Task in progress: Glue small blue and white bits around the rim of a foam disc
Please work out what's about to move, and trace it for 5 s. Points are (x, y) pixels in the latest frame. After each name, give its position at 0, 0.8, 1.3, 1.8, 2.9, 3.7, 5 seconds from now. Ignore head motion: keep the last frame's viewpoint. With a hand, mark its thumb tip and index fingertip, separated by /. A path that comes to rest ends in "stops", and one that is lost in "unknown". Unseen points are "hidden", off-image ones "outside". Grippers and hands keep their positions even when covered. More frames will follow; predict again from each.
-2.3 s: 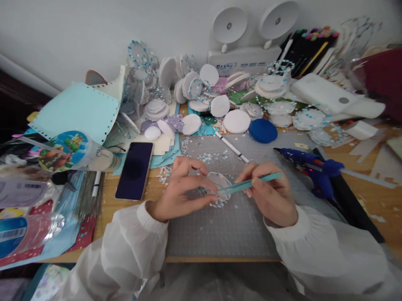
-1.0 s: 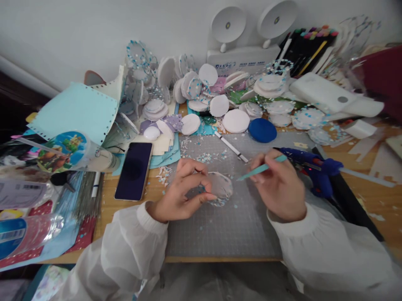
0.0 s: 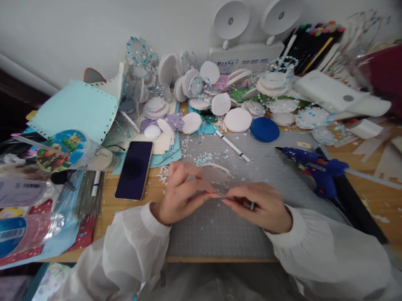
foam disc with blue and white decorated ring: (215, 177) (221, 175) (220, 177) (217, 189) (216, 192) (219, 201) (219, 201)
teal tweezers: (251, 205) (253, 207) (260, 175) (255, 182) (270, 177) (262, 162) (241, 162)
left hand: (218, 195)/(212, 190) (213, 189)/(217, 188) (228, 214)/(221, 163) (227, 216)/(226, 174) (224, 214)/(225, 176) (216, 190)/(212, 173) (185, 160)/(182, 184)
right hand: (225, 200)/(224, 199) (230, 194)/(228, 196) (235, 175)/(234, 179) (232, 184)/(231, 186) (246, 168)/(237, 172) (252, 159)/(253, 160) (229, 161)/(230, 163)

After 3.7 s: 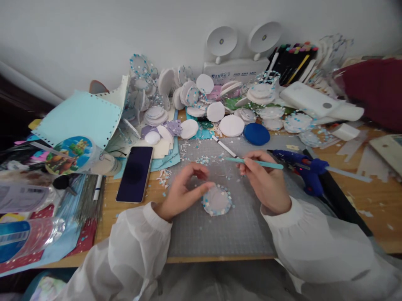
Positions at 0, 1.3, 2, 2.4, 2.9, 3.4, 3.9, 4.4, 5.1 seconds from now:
teal tweezers: (254, 162) (236, 163) (234, 162) (235, 167) (233, 171) (233, 168) (233, 169) (233, 170) (234, 166)
left hand: (212, 189)/(209, 174) (184, 162)/(182, 184) (187, 164)/(185, 184) (200, 170)/(201, 169) (206, 177)/(206, 175) (202, 169)/(203, 173) (205, 171)/(204, 175) (205, 172)/(204, 176) (201, 169)/(198, 187)
right hand: (245, 159)/(245, 161) (224, 163)/(225, 164) (224, 162)/(225, 163) (229, 167)/(233, 167) (226, 173)/(230, 171) (227, 168)/(231, 168) (228, 168)/(232, 168) (227, 171)/(230, 168) (231, 164)/(235, 164)

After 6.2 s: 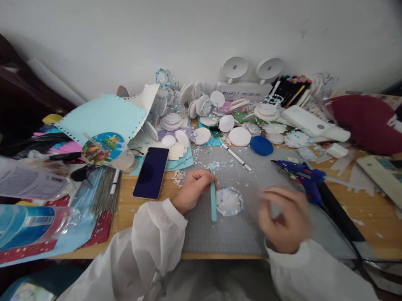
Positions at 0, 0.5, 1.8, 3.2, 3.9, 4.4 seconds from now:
blue hot glue gun: (303, 173) hidden (255, 171) (255, 170) (262, 168) (301, 176)
left hand: (217, 176)/(216, 189) (215, 178)/(210, 190) (222, 186)/(212, 199) (224, 188)/(213, 200) (224, 187)/(212, 199) (222, 183)/(214, 197)

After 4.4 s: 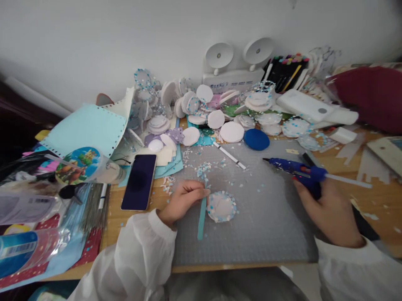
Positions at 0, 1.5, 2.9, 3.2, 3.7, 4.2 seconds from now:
teal tweezers: (203, 212) (243, 172) (243, 175) (244, 172) (243, 173) (237, 176)
left hand: (210, 190)/(202, 206) (230, 227)/(226, 192) (230, 228)/(228, 188) (230, 226)/(227, 186) stops
right hand: (295, 182)/(306, 183) (238, 173)/(239, 174) (236, 180)/(234, 179) (237, 176)/(235, 173) (237, 174)/(237, 176) (235, 174)/(235, 175)

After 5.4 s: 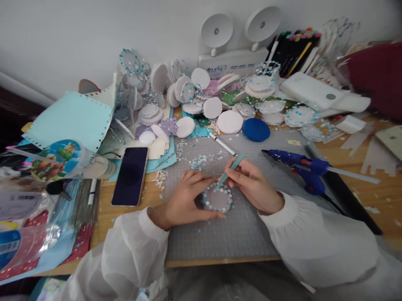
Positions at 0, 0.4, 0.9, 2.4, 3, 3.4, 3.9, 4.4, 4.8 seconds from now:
left hand: (225, 222)/(223, 182) (225, 221)/(221, 183) (224, 221)/(221, 183) (225, 220)/(222, 184) (225, 220)/(222, 184) (224, 220)/(221, 184) (219, 215)/(222, 184) (218, 216)/(222, 184) (218, 216)/(219, 172)
right hand: (226, 169)/(227, 170) (223, 171)/(225, 171) (223, 172)/(225, 171) (229, 171)/(231, 169) (229, 173)/(231, 173) (230, 176)/(232, 175) (230, 175)/(233, 174) (232, 173)/(233, 170) (232, 170)/(232, 171)

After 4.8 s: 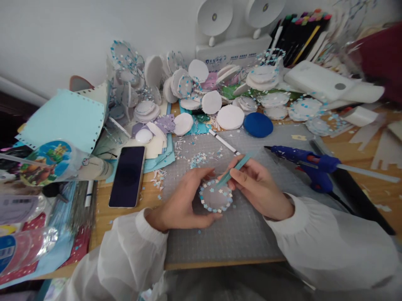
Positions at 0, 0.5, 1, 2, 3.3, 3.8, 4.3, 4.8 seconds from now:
foam disc with blue and white decorated ring: (215, 196) (209, 192) (209, 194) (205, 191) (203, 192) (203, 193) (203, 192) (206, 192)
teal tweezers: (233, 171) (231, 170) (233, 171) (237, 170) (239, 174) (238, 177) (240, 176) (240, 173)
left hand: (218, 218)/(218, 171) (220, 218)/(218, 174) (221, 218)/(216, 179) (208, 195)/(213, 182) (208, 189)/(207, 188) (208, 190)/(206, 190) (206, 188)/(207, 186) (207, 188)/(211, 183)
right hand: (232, 170)/(232, 170) (232, 165)/(234, 169) (233, 170)/(235, 169) (233, 173)/(235, 170) (229, 179)/(232, 177) (228, 180)/(232, 180) (231, 180)/(236, 177) (243, 167)/(238, 174)

